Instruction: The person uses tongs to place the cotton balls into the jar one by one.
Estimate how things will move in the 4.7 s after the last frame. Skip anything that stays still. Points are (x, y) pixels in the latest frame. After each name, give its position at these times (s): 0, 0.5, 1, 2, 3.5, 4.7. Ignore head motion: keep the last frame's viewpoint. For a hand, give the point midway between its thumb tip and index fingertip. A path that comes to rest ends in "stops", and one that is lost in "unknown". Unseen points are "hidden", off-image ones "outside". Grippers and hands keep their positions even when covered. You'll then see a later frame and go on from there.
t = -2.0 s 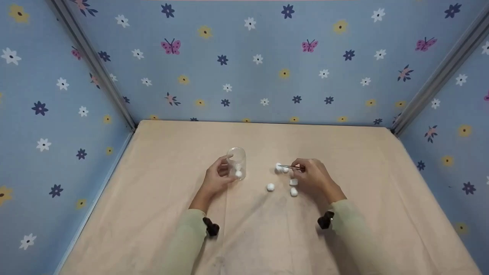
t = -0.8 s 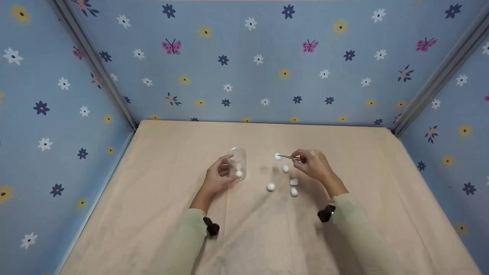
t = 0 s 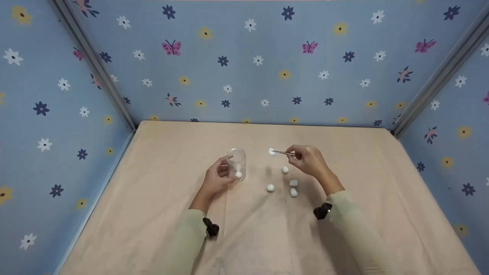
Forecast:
small tongs: (286, 154) (282, 153) (277, 152) (266, 149) (254, 151) (266, 153)
white cotton ball: (272, 152) (267, 151) (262, 151) (252, 149) (238, 171) (238, 171)
right hand: (282, 152) (278, 151) (273, 150) (262, 147) (252, 149) (263, 151)

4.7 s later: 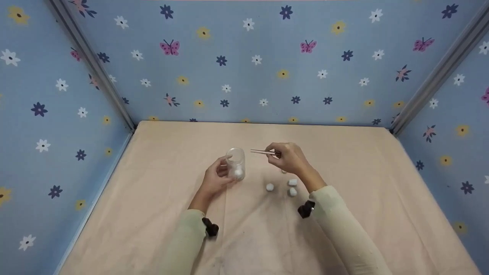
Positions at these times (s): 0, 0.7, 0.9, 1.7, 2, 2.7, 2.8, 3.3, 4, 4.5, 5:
small tongs: (265, 153) (277, 157) (281, 157) (294, 160) (296, 161) (297, 166) stops
right hand: (262, 151) (273, 155) (277, 155) (290, 158) (292, 159) (293, 165) stops

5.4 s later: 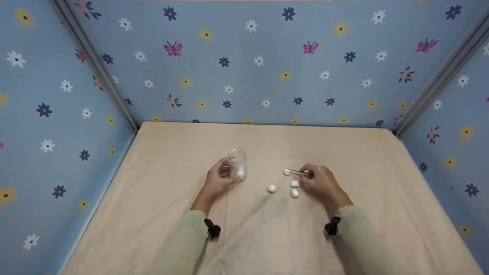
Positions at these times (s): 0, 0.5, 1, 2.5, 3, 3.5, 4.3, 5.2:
small tongs: (299, 173) (299, 173) (301, 169) (295, 157) (290, 154) (284, 152) (270, 150) (257, 150)
white cotton ball: (287, 172) (287, 172) (288, 168) (281, 155) (277, 152) (270, 149) (256, 148) (243, 149)
right hand: (294, 171) (295, 172) (296, 168) (291, 155) (286, 153) (280, 150) (266, 149) (254, 148)

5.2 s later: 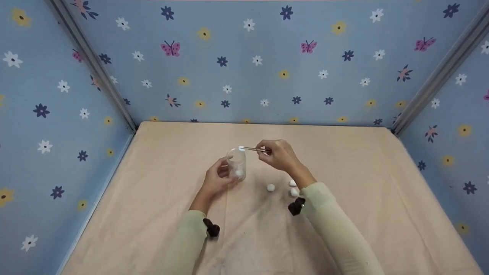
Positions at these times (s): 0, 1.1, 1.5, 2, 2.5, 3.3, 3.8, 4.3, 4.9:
small tongs: (256, 150) (253, 150) (252, 151) (253, 151) (252, 152) (262, 152) (274, 151) (285, 152) (286, 164)
white cotton ball: (241, 148) (238, 150) (238, 152) (238, 151) (238, 155) (241, 171) stops
right hand: (252, 147) (250, 148) (249, 149) (250, 149) (250, 151) (259, 150) (270, 149) (281, 150) (283, 163)

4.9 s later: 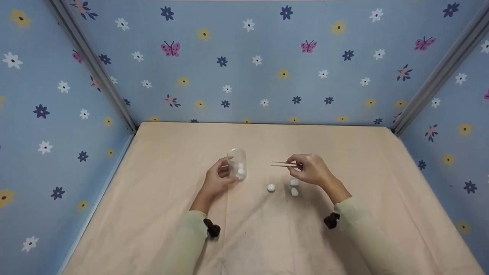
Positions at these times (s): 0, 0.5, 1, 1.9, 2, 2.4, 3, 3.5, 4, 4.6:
small tongs: (287, 164) (288, 175) (285, 183) (286, 186) (286, 186) (286, 185) (287, 177) (289, 170) (291, 163) (288, 159)
white cotton ball: (271, 187) (271, 187) (271, 187) (271, 188) (271, 188) (272, 187) (273, 177) (274, 170) (276, 162) (273, 158)
right hand: (283, 163) (284, 173) (282, 181) (281, 185) (281, 185) (283, 184) (284, 176) (286, 168) (288, 161) (284, 158)

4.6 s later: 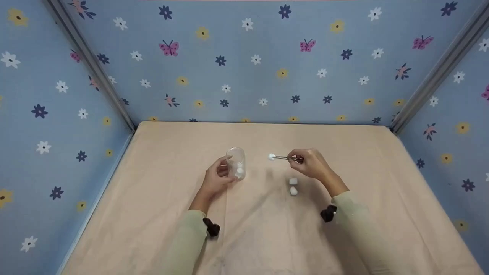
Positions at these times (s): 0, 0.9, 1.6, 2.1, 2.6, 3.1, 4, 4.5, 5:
small tongs: (287, 158) (278, 151) (267, 148) (257, 150) (254, 152) (253, 153) (260, 152) (270, 154) (279, 160)
white cotton ball: (272, 157) (263, 149) (252, 146) (242, 148) (239, 149) (239, 155) (238, 166) stops
right hand: (283, 157) (275, 150) (264, 146) (255, 148) (251, 150) (250, 151) (257, 150) (266, 153) (274, 159)

